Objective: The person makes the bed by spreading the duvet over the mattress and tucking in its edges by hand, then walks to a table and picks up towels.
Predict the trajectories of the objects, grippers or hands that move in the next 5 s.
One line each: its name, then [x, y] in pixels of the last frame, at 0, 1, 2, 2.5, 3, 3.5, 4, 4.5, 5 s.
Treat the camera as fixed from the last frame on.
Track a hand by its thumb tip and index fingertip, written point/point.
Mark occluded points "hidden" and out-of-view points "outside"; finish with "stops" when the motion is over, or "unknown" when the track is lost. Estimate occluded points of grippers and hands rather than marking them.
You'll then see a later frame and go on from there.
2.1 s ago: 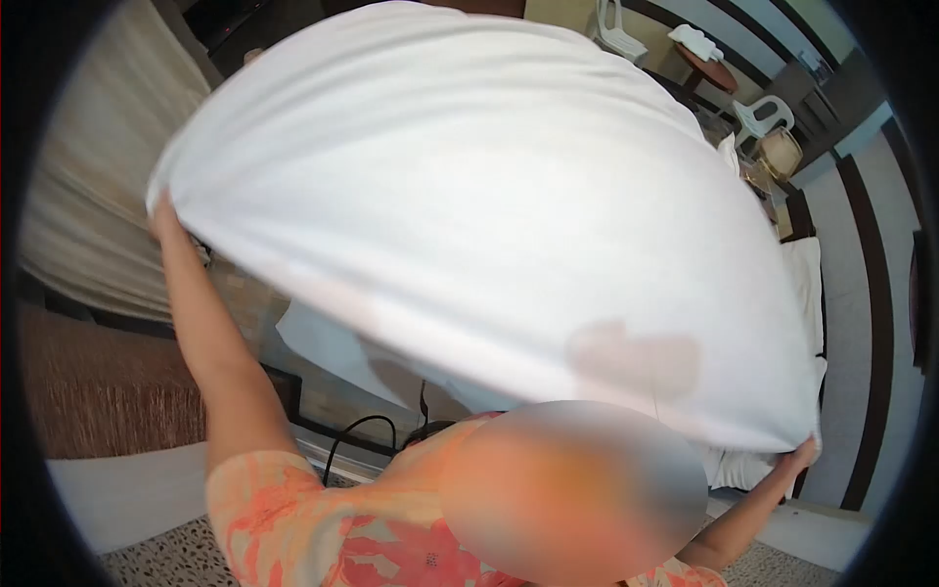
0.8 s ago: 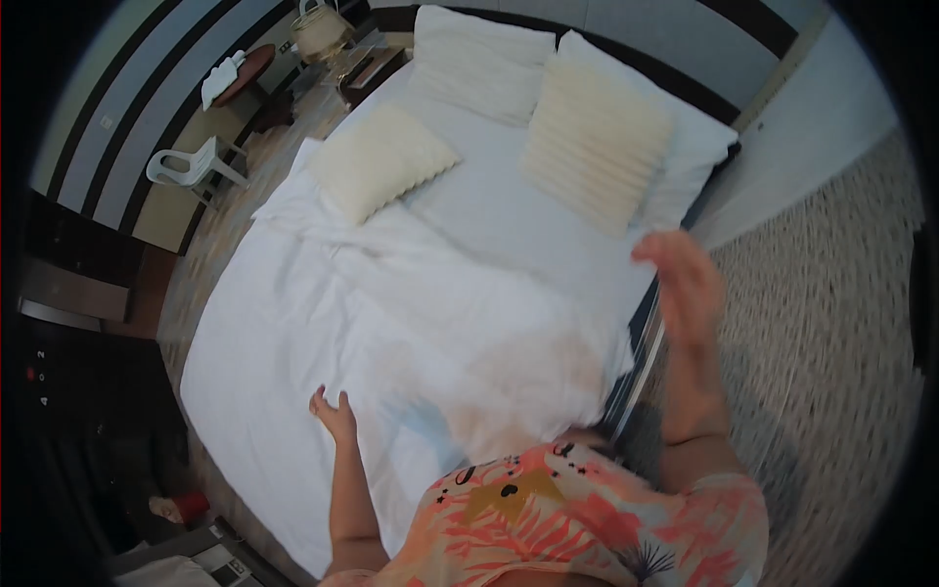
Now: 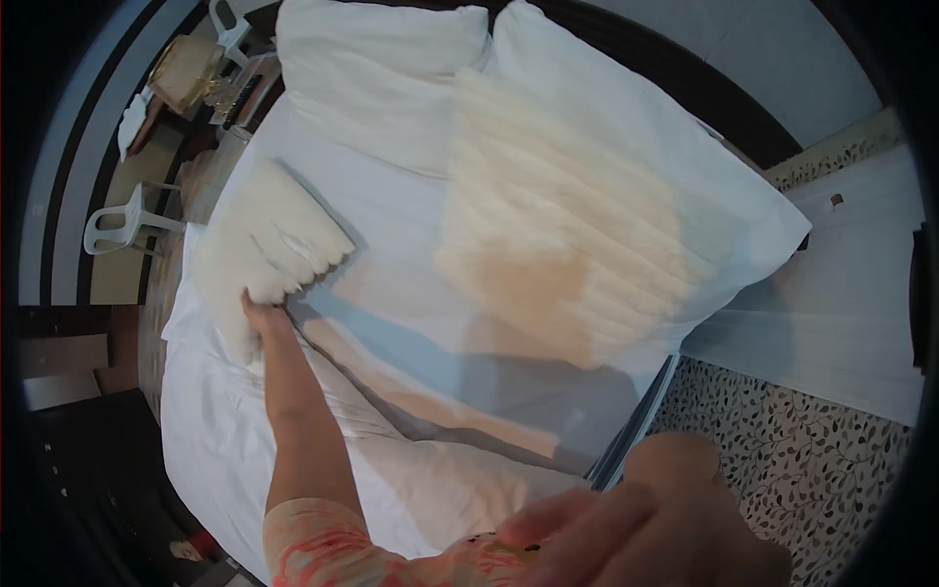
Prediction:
white duvet: [345, 440] [345, 440] [325, 474] [314, 491] [515, 271] [485, 313] [430, 371] [475, 413] [387, 432]
cream ribbed cushion: [271, 247] [295, 143] stops
left hand: [244, 287]/[253, 276] [394, 250]/[377, 235] [187, 551]/[188, 535] [226, 514]/[234, 504] unknown
right hand: [785, 585]/outside [635, 291]/[657, 280] [466, 546]/[460, 532] [485, 584]/[469, 579] [765, 448]/[765, 417] [728, 429]/[711, 388] [704, 305]/[715, 309] [848, 351]/[847, 342] [634, 530]/[618, 524]

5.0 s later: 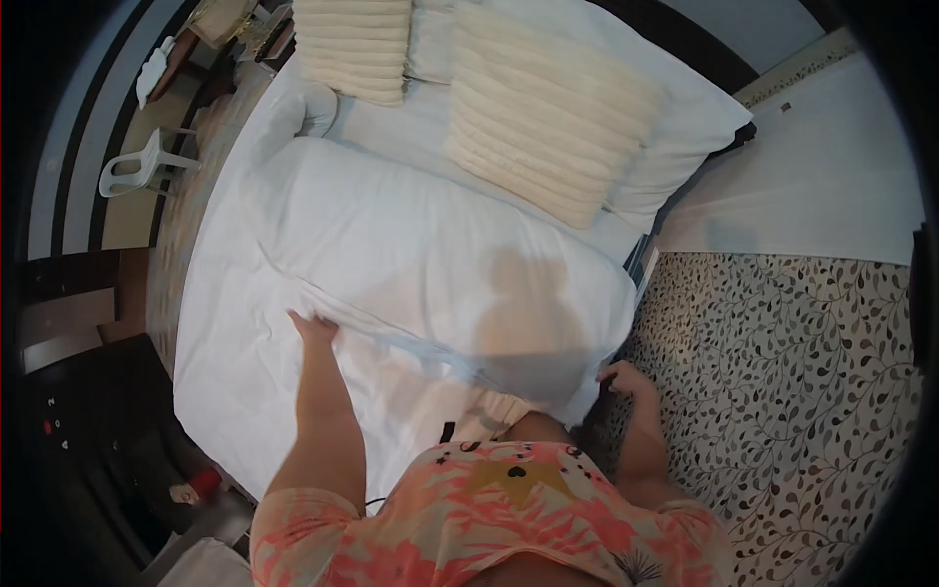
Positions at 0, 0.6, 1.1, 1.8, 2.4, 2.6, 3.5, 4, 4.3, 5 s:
white duvet: [389, 316] [397, 307] [394, 295] [324, 437] [324, 387] [324, 387] [302, 428] [298, 461] [279, 425] [271, 393]
left hand: [287, 309]/[319, 304] [336, 260]/[346, 261] [383, 275]/[389, 277] [404, 530]/[408, 535] [407, 569]/[412, 567] [372, 580]/[376, 580] outside outside outside [240, 536]/[243, 536]
right hand: [618, 390]/[602, 384] [633, 258]/[638, 263] [628, 254]/[635, 259] [517, 406]/[518, 396] [366, 462]/[372, 457] [380, 483]/[386, 478] [331, 563]/[328, 560] [346, 584]/[346, 583] [312, 554]/[308, 547] [239, 495]/[241, 491]

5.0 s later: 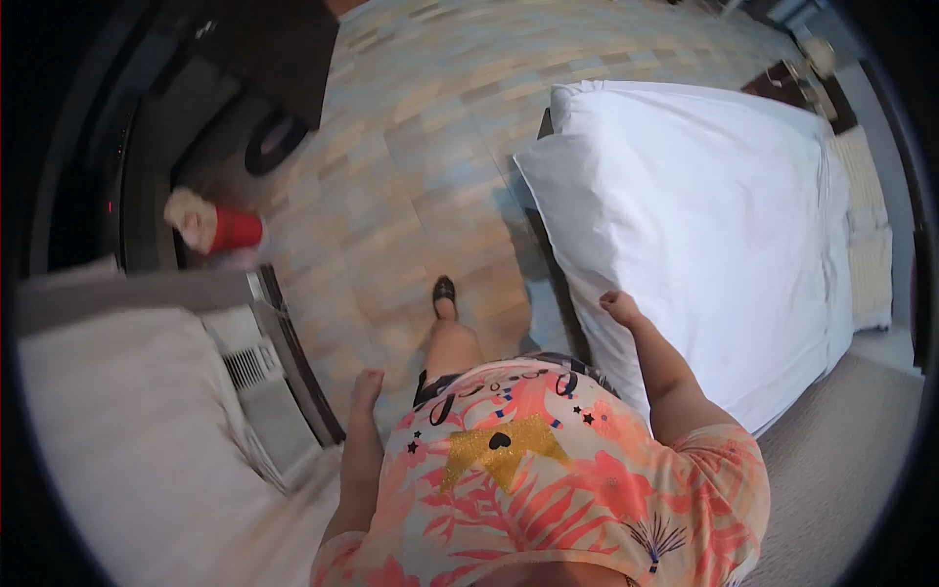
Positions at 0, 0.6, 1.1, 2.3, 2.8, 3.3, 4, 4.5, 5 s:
left hand: [382, 375]/[380, 376] [481, 48]/[481, 49] [566, 75]/[565, 73] [559, 85]/[555, 87] [591, 98]/[586, 99] [597, 91]/[594, 103] [623, 39]/[617, 44] outside [797, 81]/[793, 81]
right hand: [602, 304]/[602, 301] [537, 127]/[540, 131] [551, 119]/[551, 122] [527, 115]/[524, 115] [579, 130]/[577, 128] [581, 124]/[579, 122] [631, 75]/[624, 76] [649, 94]/[645, 104] [821, 112]/[820, 115]

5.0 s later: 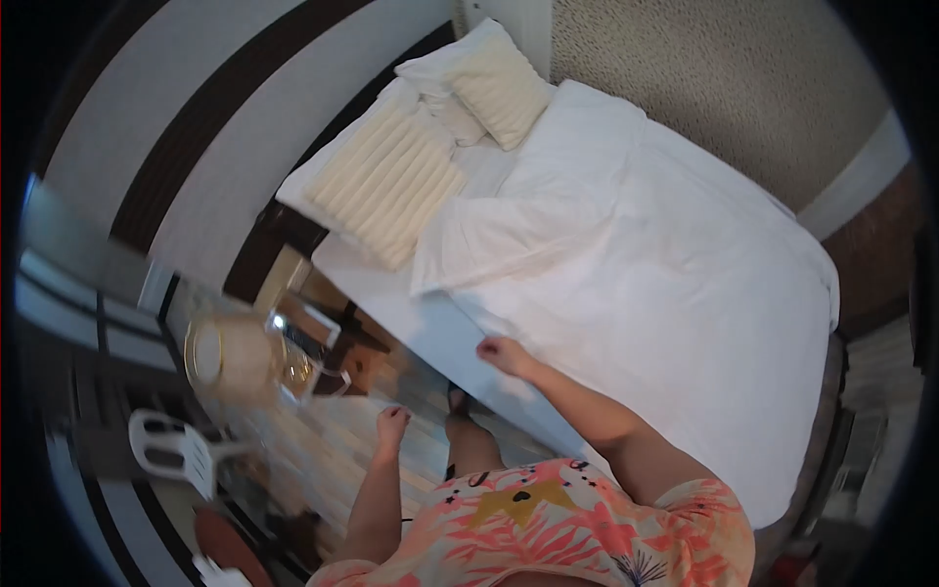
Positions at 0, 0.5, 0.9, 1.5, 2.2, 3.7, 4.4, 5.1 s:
white duvet: [660, 279] [600, 255] [593, 246] [587, 281] [568, 286] [603, 274] [610, 309] [683, 396]
left hand: [406, 409]/[409, 413] [426, 240]/[435, 245] [446, 302]/[439, 280] [385, 307]/[380, 302] [360, 299]/[352, 293] [404, 268]/[414, 280] [421, 392]/[420, 385] [492, 500]/[491, 492]
right hand: [480, 355]/[480, 351] [451, 290]/[454, 296] [435, 211]/[447, 203] [485, 392]/[495, 397] [456, 389]/[456, 391] [446, 334]/[454, 337] [569, 479]/[550, 488] [560, 555]/[558, 559]

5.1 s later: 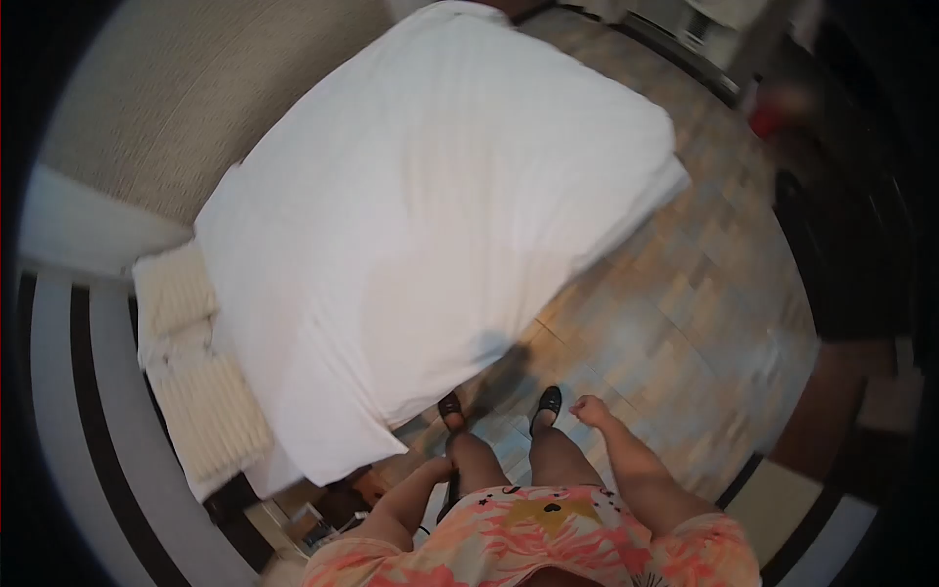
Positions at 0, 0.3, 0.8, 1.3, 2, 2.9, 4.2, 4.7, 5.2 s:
white duvet: [433, 227] [474, 199] [488, 135] [515, 113] [560, 99] [557, 91] [569, 95] [498, 77] [470, 66]
left hand: [460, 459]/[455, 455] [522, 353]/[510, 335] [577, 243]/[569, 248] [579, 236]/[572, 240] [668, 137]/[664, 121] [664, 141]/[659, 140] [702, 120]/[693, 121] [666, 132]/[671, 152] [652, 144]/[658, 154]
right hand: [572, 407]/[580, 408] [672, 383]/[677, 385] [665, 118]/[658, 120] [648, 100]/[646, 106] [683, 132]/[679, 143] [699, 126]/[699, 129] [663, 98]/[657, 102] [708, 69]/[712, 70] [497, 2]/[496, 0]

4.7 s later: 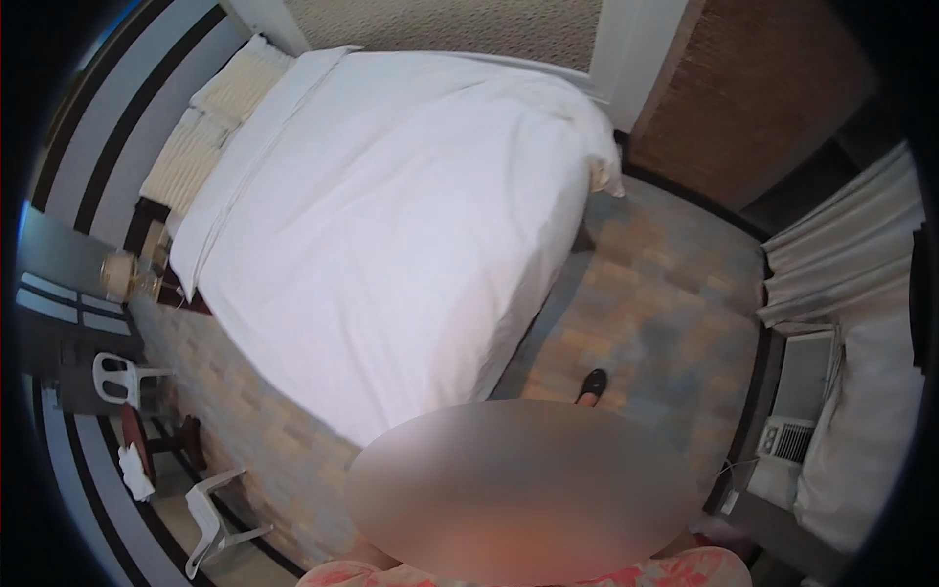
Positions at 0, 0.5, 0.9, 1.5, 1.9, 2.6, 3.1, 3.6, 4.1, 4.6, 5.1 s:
white duvet: [396, 227] [441, 183] [462, 141] [439, 202] [425, 193] [403, 217] [414, 228] [414, 228] [435, 164] [429, 131] [390, 93]
left hand: [406, 450]/[417, 460] [406, 433]/[409, 442] [389, 439]/[393, 454] [387, 416]/[377, 440] [369, 478]/[369, 495] [376, 446]/[376, 463] [381, 366]/[356, 370] [585, 177]/[566, 173] [571, 172]/[555, 172] [581, 131]/[565, 141] [577, 83]/[575, 94]
right hand: [662, 503]/[664, 508] [613, 157]/[622, 154] [664, 90]/[657, 88] [590, 191]/[597, 219] [594, 180]/[594, 184] [543, 251]/[540, 265] [647, 297]/[652, 294] [699, 244]/[701, 244] [572, 84]/[575, 94] [591, 83]/[596, 87] [583, 67]/[588, 69]

